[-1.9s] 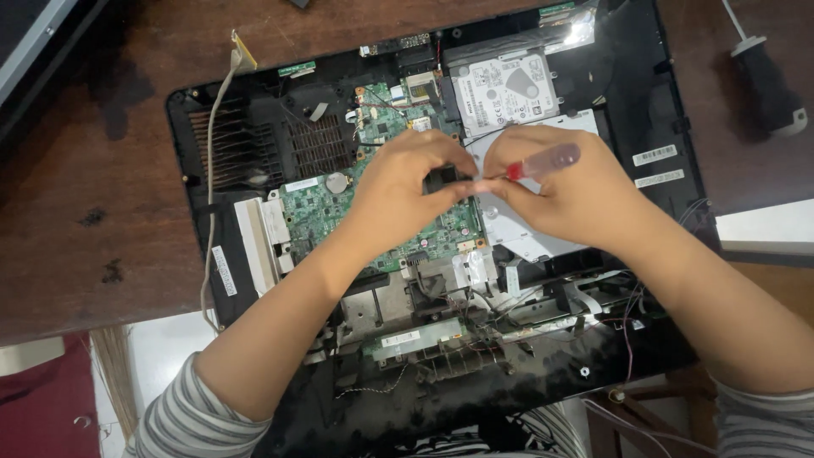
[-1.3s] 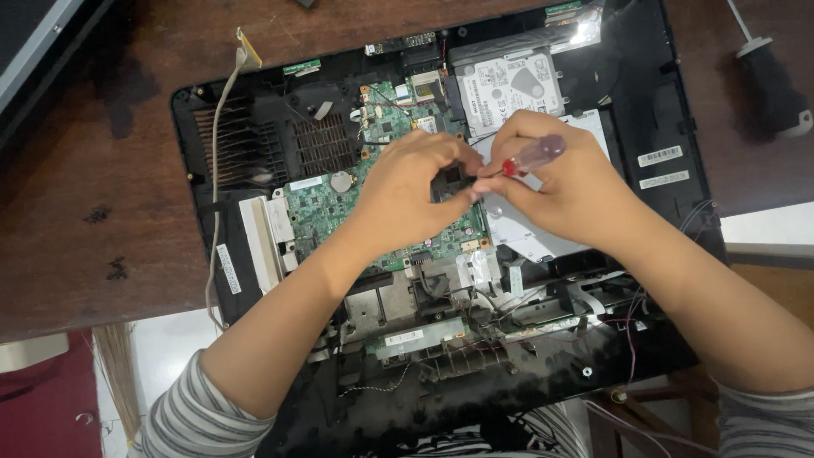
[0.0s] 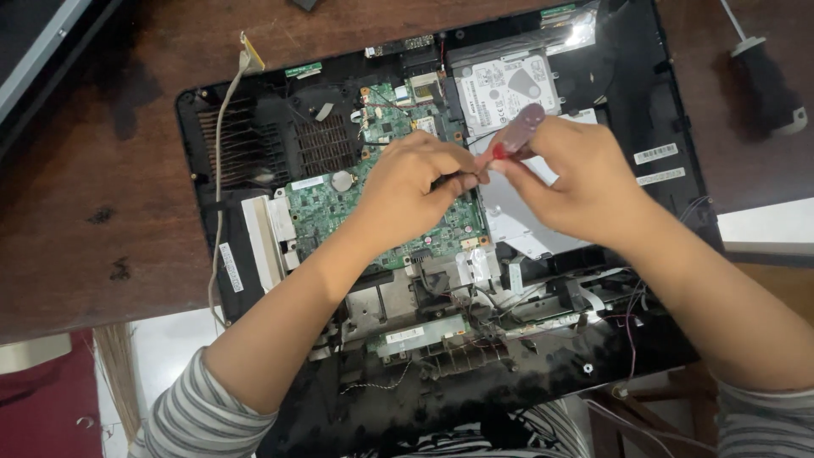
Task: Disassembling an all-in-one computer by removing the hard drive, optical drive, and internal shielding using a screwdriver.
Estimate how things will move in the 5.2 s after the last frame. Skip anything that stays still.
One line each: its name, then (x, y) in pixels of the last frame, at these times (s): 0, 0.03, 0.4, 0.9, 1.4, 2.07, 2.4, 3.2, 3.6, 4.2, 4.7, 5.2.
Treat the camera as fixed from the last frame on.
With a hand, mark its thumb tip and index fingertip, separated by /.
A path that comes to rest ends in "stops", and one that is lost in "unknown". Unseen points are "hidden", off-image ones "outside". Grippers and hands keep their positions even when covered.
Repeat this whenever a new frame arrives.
small screwdriver with clear purple and red handle: (500, 150) (499, 150) (496, 144) (517, 153) (509, 161) (499, 151) (498, 148) (495, 142) (504, 145) (504, 143) (492, 150) (510, 134)
right hand: (502, 162)/(499, 154) (499, 164)/(499, 156) (516, 158)/(519, 73) (497, 171)/(566, 147) (536, 151)/(526, 144) (588, 152)/(508, 124) (470, 165)/(557, 152) (490, 103)/(510, 118) (575, 127)/(534, 128) (494, 135)/(548, 127) (516, 130)/(523, 139) (512, 152)/(499, 70)

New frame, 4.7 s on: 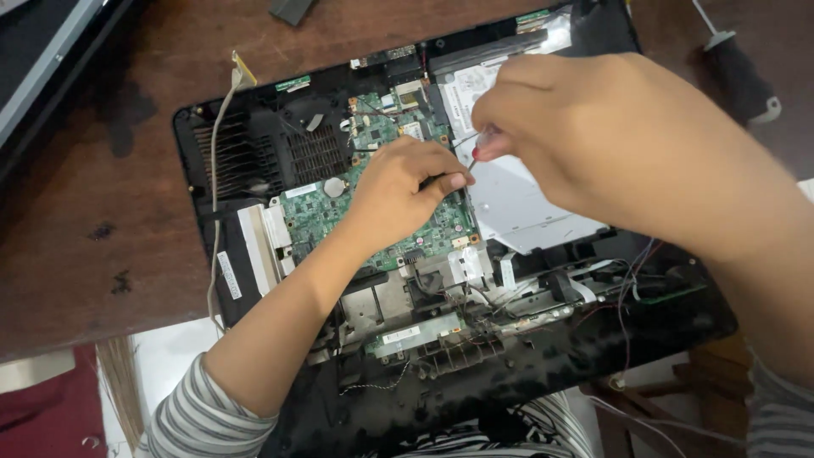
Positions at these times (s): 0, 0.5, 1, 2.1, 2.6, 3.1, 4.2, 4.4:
small screwdriver with clear purple and red handle: (480, 151) (496, 135) (488, 134) (495, 108) hidden hidden (517, 116) (492, 117)
silver metal shield plate with black strip: hidden hidden hidden outside outside (260, 186) (196, 94) (230, 90)
left hand: (463, 176)/(468, 183) (467, 173)/(469, 180) (462, 168)/(473, 170) outside outside (269, 236)/(249, 205) (202, 213)/(147, 92) (240, 164)/(210, 106)
right hand: (502, 131)/(508, 139) (498, 152)/(482, 76) (469, 103)/(537, 111) (492, 85)/(469, 63) unknown

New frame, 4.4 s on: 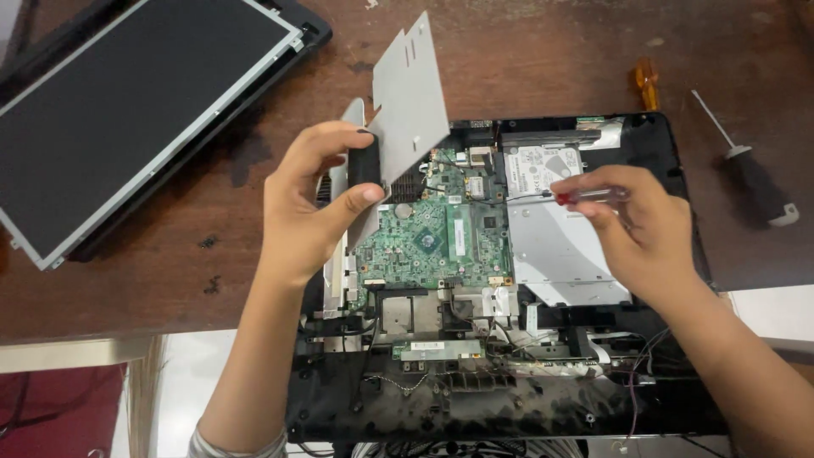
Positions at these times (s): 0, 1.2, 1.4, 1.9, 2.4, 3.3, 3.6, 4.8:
small screwdriver with clear purple and red handle: (563, 198) (638, 207) (641, 204) (639, 202) (636, 201) (635, 204) (633, 204) (498, 247)
silver metal shield plate with black strip: (385, 137) (351, 163) (359, 159) (391, 171) (419, 190) (436, 209) stops
left hand: (376, 187)/(366, 145) (346, 242)/(322, 174) (373, 233)/(349, 174) (396, 232)/(385, 179) (435, 252)/(423, 188) (446, 262)/(443, 218) (436, 259)/(443, 223) (443, 265)/(449, 225)
right hand: (579, 200)/(582, 184) (652, 184)/(644, 190) (651, 183)/(637, 204) (654, 184)/(659, 176) (650, 185)/(650, 178) (649, 184)/(659, 170) (648, 186)/(657, 168) (505, 248)/(502, 232)

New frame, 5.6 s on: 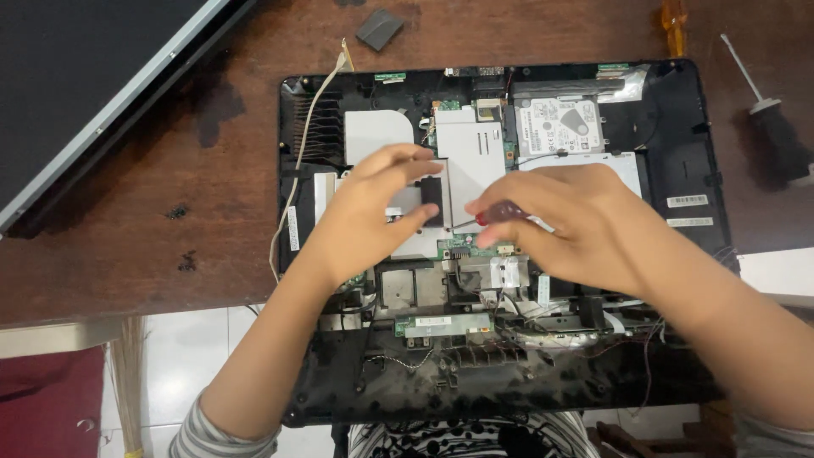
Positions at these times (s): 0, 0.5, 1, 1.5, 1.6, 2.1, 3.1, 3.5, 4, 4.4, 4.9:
small screwdriver with clear purple and red handle: (483, 218) (471, 218) (459, 218) (470, 199) (472, 197) (466, 198) (458, 216) (455, 224) (466, 200) (475, 221) (464, 214)
left hand: (434, 211)/(442, 174) (442, 227)/(452, 232) (468, 219)/(470, 212) (462, 216)/(461, 208) (463, 205)/(465, 197) (461, 211)/(481, 196) (473, 222)/(470, 212) (459, 211)/(469, 226) (463, 210)/(463, 195) (471, 202)/(464, 213) (472, 211)/(470, 206)
right hand: (479, 240)/(479, 219) (536, 221)/(454, 210) (532, 215)/(443, 194) (453, 208)/(512, 199) (481, 206)/(478, 170) (483, 168)/(515, 195) (466, 202)/(516, 205) (513, 191)/(467, 196) (458, 179)/(520, 195) (540, 194)/(469, 187) (536, 207)/(465, 192)

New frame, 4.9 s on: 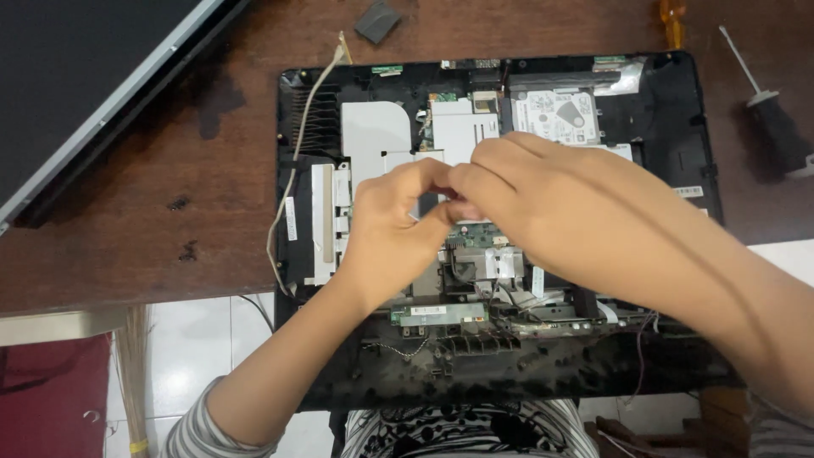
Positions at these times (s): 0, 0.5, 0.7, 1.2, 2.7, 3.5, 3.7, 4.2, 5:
small screwdriver with clear purple and red handle: (459, 205) (450, 199) hidden hidden hidden hidden (477, 200) hidden hidden
left hand: (468, 203)/(466, 198) (456, 199)/(473, 186) (444, 218)/(463, 201) (463, 182)/(490, 193) (460, 192)/(460, 221) (473, 204)/(485, 196) (473, 210)/(491, 207) (470, 211)/(452, 231) (473, 210)/(460, 222)
right hand: (532, 199)/(460, 184) (470, 195)/(494, 186) (473, 195)/(497, 198) (468, 198)/(512, 189) (523, 195)/(492, 206) (504, 193)/(508, 204) (500, 205)/(463, 204) (527, 213)/(472, 212) (498, 194)/(484, 200)

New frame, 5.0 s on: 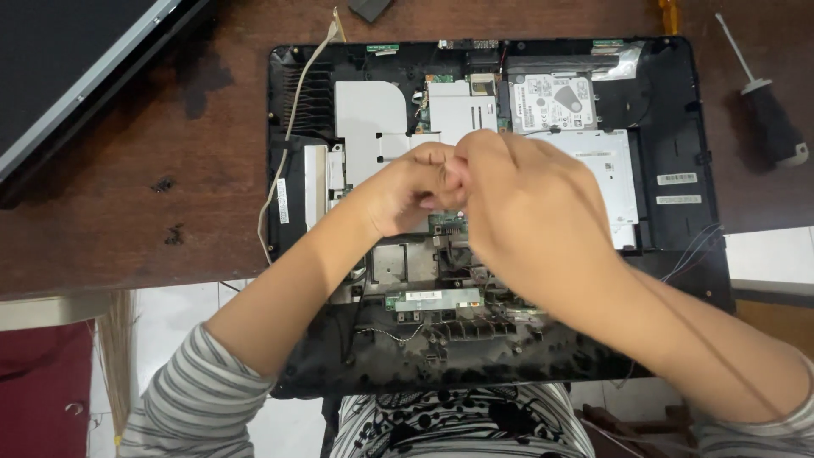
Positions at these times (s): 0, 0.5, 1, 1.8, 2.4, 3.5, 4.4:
small screwdriver with clear purple and red handle: hidden (466, 176) hidden hidden hidden (427, 173) hidden
left hand: (464, 188)/(451, 200) (475, 204)/(489, 177) (486, 170)/(484, 149) (430, 200)/(412, 194) (443, 209)/(411, 209) (425, 189)/(434, 157) (411, 195)/(418, 208)
right hand: (489, 169)/(475, 175) (515, 174)/(455, 176) (467, 170)/(465, 181) (445, 180)/(430, 189) (507, 199)/(447, 211) (486, 176)/(463, 156) (433, 193)/(461, 192)

